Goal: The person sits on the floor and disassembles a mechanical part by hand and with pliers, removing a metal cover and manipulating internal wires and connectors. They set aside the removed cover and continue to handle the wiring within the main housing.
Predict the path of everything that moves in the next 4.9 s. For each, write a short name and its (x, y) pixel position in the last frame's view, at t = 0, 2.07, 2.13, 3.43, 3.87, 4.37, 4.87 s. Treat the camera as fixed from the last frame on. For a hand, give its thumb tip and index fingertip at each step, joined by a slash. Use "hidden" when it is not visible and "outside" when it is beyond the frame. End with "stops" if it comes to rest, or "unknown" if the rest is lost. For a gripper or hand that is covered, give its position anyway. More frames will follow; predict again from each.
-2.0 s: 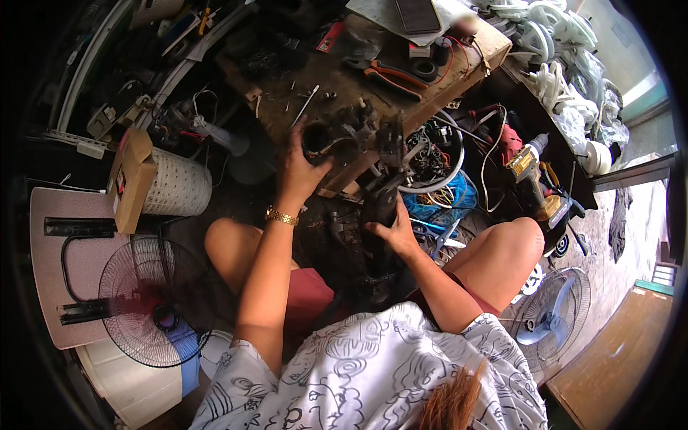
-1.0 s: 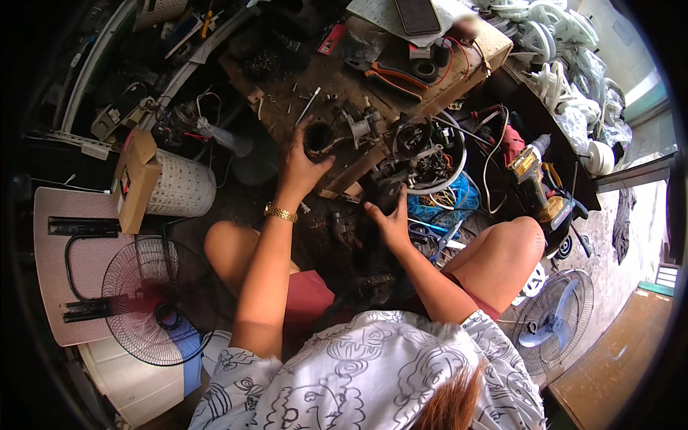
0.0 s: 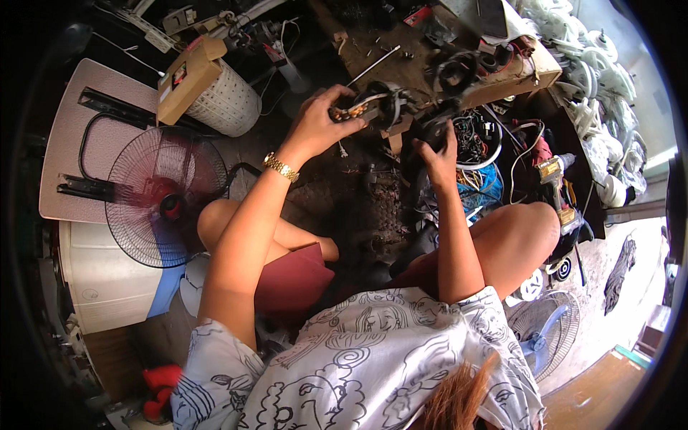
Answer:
motor stator with copper windings: (344, 110) (302, 182) (302, 180) (314, 192) stops
long black fan column housing: (428, 156) (376, 190) stops
metal motor cover with gearbox: (385, 104) (328, 177) stops
round metal motor cover: (456, 71) (335, 147) stops
left hand: (361, 125)/(352, 99) (314, 188)/(307, 180) (314, 186)/(306, 180) (325, 201)/(315, 192) (323, 201)/(313, 193) (322, 198)/(313, 192) (328, 201)/(322, 197)
right hand: (414, 143)/(441, 116) (333, 196)/(348, 187) (332, 192)/(346, 185) (323, 172)/(325, 167) (328, 171)/(332, 168) (328, 174)/(322, 173) (337, 175)/(335, 169)

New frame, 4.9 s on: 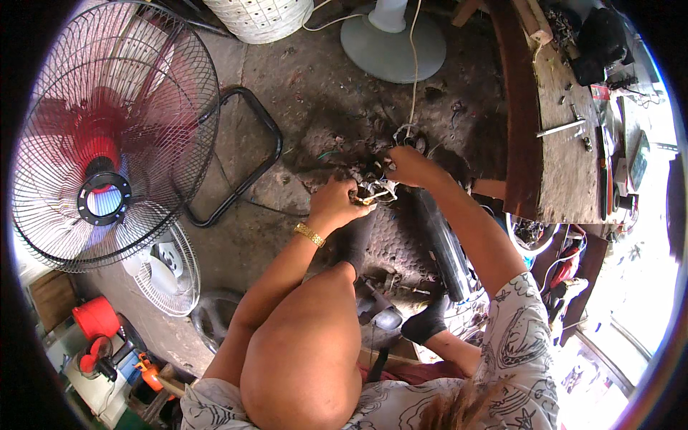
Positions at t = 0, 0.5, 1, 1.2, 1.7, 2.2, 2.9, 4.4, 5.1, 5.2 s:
left hand: (367, 211)/(355, 195) (366, 212)/(354, 195) (366, 212)/(355, 196) (364, 212)/(353, 195) (359, 212)/(347, 193) (352, 210)/(338, 189) (373, 189)/(357, 179) (361, 213)/(346, 177) (368, 211)/(357, 187) (364, 215)/(354, 189)
right hand: (390, 176)/(388, 163) (401, 183)/(401, 177) (394, 186)/(400, 174) (391, 187)/(397, 171) (389, 188)/(396, 172) (378, 195)/(382, 177) (380, 197)/(382, 176) (381, 176)/(387, 168) (369, 176)/(368, 174) (368, 181)/(366, 176)

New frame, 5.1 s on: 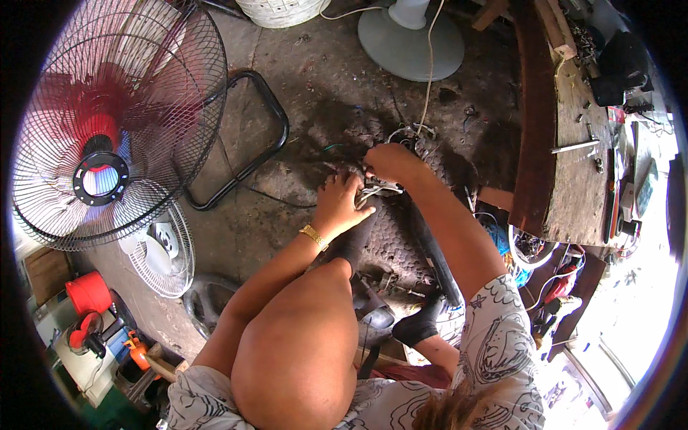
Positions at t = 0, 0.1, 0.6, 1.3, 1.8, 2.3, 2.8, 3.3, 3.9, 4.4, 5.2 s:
motor stator with copper windings: (348, 189) (347, 189) (346, 193) (328, 170) (326, 156) (338, 150) (341, 139) (344, 129) (340, 136) (345, 142) (346, 148)
long black fan column housing: (430, 245) (430, 245) (430, 245) (445, 240) (426, 224) (420, 229) (423, 234) (459, 219) (445, 217) stops
metal motor cover with gearbox: (375, 177) (373, 178) (373, 175) (373, 183) (374, 179) (377, 161) (374, 160) (383, 146) (383, 176) stops
round metal motor cover: (404, 142) (404, 142) (400, 146) (393, 153) (395, 144) (423, 132) (422, 130) (410, 115) (393, 124) stops
left hand: (369, 209)/(359, 184) (365, 212)/(357, 185) (353, 208)/(358, 185) (345, 184)/(344, 181) (332, 170)/(330, 165) (356, 152)/(343, 147) (351, 137)/(340, 109) (355, 142)/(340, 114) (338, 156)/(352, 119) (348, 158)/(350, 118) (351, 163)/(355, 124)
right hand: (373, 174)/(372, 171) (371, 178)/(370, 173) (371, 186)/(369, 168) (388, 206)/(408, 174) (397, 187)/(413, 160) (405, 174)/(426, 159) (405, 200)/(434, 167) (421, 182)/(423, 152) (386, 203)/(389, 196) (390, 208)/(389, 187) (390, 217)/(391, 187)

